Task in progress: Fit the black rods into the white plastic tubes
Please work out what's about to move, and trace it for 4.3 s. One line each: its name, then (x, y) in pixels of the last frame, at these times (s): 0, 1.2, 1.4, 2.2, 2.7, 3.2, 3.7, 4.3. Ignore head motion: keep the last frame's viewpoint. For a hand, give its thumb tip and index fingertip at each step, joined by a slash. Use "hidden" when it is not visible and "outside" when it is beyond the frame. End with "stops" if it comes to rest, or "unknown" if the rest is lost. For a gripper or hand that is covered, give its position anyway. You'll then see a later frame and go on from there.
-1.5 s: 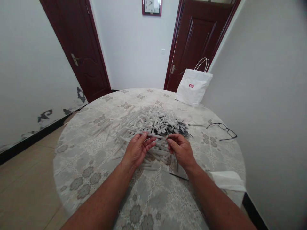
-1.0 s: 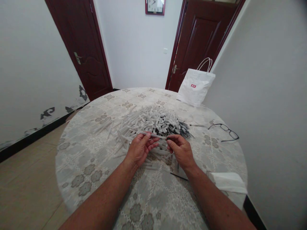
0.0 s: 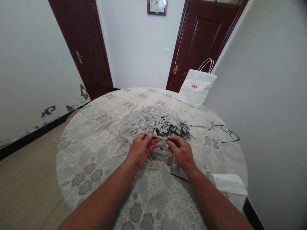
white plastic pen tube: (156, 137) (157, 138) (157, 138) (156, 137) (157, 138) (158, 139) (162, 140) (172, 133)
left hand: (153, 134)/(152, 135) (155, 135)/(153, 136) (154, 135)/(152, 136) (153, 135)/(153, 136) (155, 136)/(154, 137) (154, 136)/(153, 138) (162, 139)/(161, 142) (159, 136)/(157, 133)
right hand: (168, 142)/(168, 139) (173, 140)/(170, 148) (170, 143)/(169, 141) (170, 143)/(170, 141) (171, 143)/(170, 147) (171, 142)/(171, 150) (167, 147)/(164, 144) (177, 138)/(176, 136)

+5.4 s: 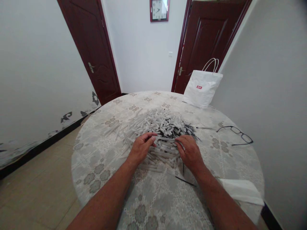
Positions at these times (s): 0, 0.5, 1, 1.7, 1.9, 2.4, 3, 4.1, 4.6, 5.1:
white plastic pen tube: (166, 139) (166, 139) (165, 141) (167, 145) (168, 145) (167, 146) (167, 146) (203, 128) (202, 127) (202, 125)
left hand: (155, 138)/(157, 135) (155, 138)/(157, 136) (158, 139)/(159, 138) (159, 143)/(161, 143) (160, 143)/(162, 143) (160, 143)/(162, 142) (160, 143)/(161, 143) (156, 153)/(159, 154) (155, 152)/(157, 154) (156, 150)/(158, 150)
right hand: (177, 143)/(174, 141) (178, 143)/(175, 141) (176, 145)/(173, 143) (177, 150)/(173, 150) (178, 147)/(176, 152) (178, 147)/(179, 154) (175, 150)/(175, 156) (207, 131)/(206, 132) (203, 129)/(202, 129) (206, 128)/(204, 128)

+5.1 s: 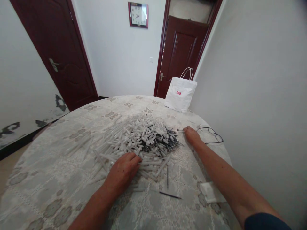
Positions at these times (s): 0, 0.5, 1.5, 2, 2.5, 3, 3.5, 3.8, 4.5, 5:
white plastic pen tube: hidden (145, 151) (141, 150) (140, 145) (141, 146) (147, 150) (148, 158) (147, 154) (132, 146) (132, 147)
thin black rod: (168, 176) (168, 176) (170, 150) (169, 144) (166, 144) (161, 148) hidden hidden hidden hidden
left hand: (138, 165)/(141, 165) (139, 158)/(140, 157) (133, 150)/(135, 147) (128, 148)/(129, 145) (129, 149)/(131, 146) (135, 151)/(137, 148) (137, 153)/(140, 151) (135, 151)/(137, 150) (124, 147)/(124, 149) (125, 147)/(124, 149)
right hand: (188, 133)/(185, 132) (177, 148)/(175, 146) (173, 146)/(173, 143) (181, 143)/(181, 142) (180, 143)/(181, 142) (168, 150)/(167, 147) (164, 166)/(163, 162) (163, 161)/(161, 157) (168, 176)/(166, 172) (169, 161)/(167, 159)

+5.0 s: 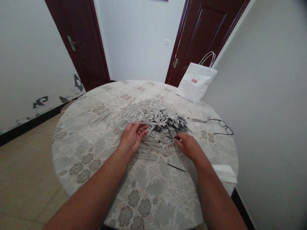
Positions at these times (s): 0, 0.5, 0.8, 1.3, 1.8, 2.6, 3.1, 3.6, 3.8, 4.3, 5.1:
right hand: (176, 141)/(174, 140) (162, 144)/(159, 143) (160, 143)/(158, 141) (162, 143)/(159, 143) (162, 143)/(160, 143) (162, 144)/(160, 144) (162, 143)/(160, 143) (162, 144)/(160, 144) (163, 146)/(160, 146) (165, 146)/(162, 147) (169, 133)/(167, 131)

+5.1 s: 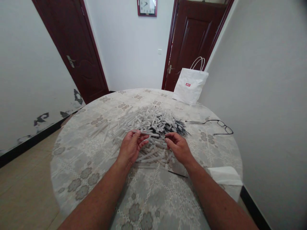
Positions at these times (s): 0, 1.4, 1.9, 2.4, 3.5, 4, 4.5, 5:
white plastic pen tube: (146, 134) (151, 135) (155, 136) stops
left hand: (141, 131)/(139, 133) (147, 133)/(146, 134) (148, 134)/(149, 134) (149, 135)/(149, 135) stops
right hand: (166, 139)/(165, 137) (165, 141)/(164, 138) (170, 137)/(167, 142) (170, 137)/(168, 145) (170, 139)/(168, 140) (170, 138)/(168, 141) (169, 139)/(168, 143) (168, 140)/(166, 137)

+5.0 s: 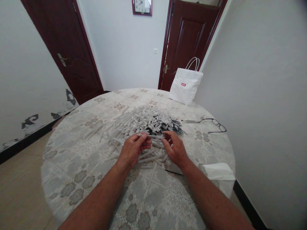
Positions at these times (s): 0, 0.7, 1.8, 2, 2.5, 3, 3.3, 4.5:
white plastic pen tube: (154, 136) (189, 128) (190, 124) (192, 123) (194, 122) stops
left hand: (147, 135)/(148, 135) (151, 140)/(150, 139) (148, 142)/(148, 141) (150, 146)/(152, 143) (155, 144)/(156, 145) (153, 139)/(151, 137) (157, 143)/(155, 142) (157, 145)/(157, 143)
right hand: (164, 140)/(163, 137) (195, 129)/(193, 130) (195, 126)/(194, 126) (197, 128)/(197, 127) (178, 145)/(175, 144) (174, 144)/(171, 143) stops

